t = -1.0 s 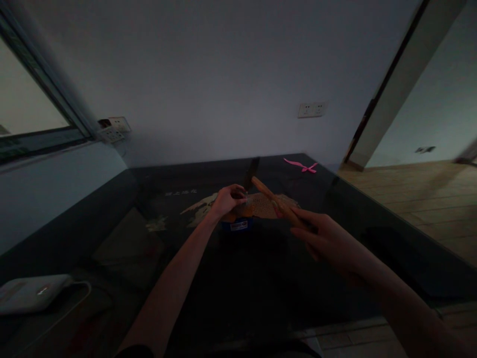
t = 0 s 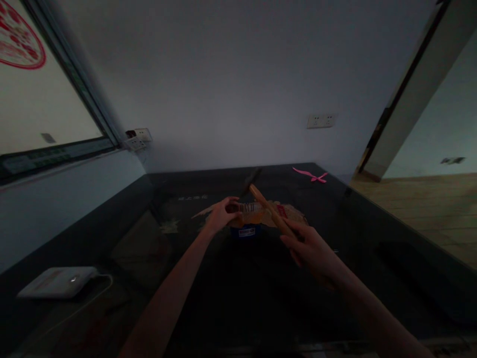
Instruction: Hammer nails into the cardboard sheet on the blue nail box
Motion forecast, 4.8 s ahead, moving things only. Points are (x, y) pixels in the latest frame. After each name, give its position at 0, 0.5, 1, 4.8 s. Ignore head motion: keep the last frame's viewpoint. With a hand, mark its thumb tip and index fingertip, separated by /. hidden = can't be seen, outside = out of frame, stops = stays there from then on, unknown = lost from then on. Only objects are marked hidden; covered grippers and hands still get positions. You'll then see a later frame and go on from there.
wooden-handled hammer: (277, 218) (328, 237) (296, 226) (312, 250)
left hand: (241, 214)/(239, 201) (240, 215)/(234, 198) (235, 210)/(235, 205) (269, 227)/(261, 211)
right hand: (280, 237)/(273, 223) (325, 271)/(316, 247) (303, 250)/(299, 246) (315, 251)/(311, 246)

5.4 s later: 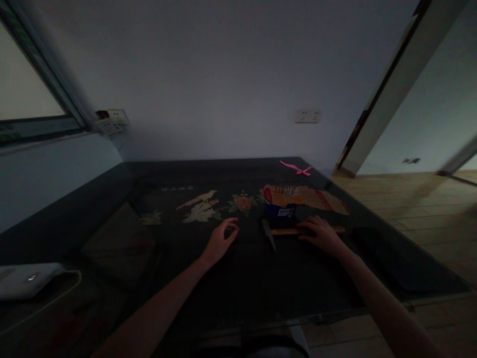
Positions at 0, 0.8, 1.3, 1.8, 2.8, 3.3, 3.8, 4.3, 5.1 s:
left hand: (237, 232)/(239, 221) (238, 221)/(249, 226) (242, 223)/(251, 231) stops
right hand: (300, 236)/(297, 227) (230, 241)/(228, 238) (231, 243)/(229, 243) stops

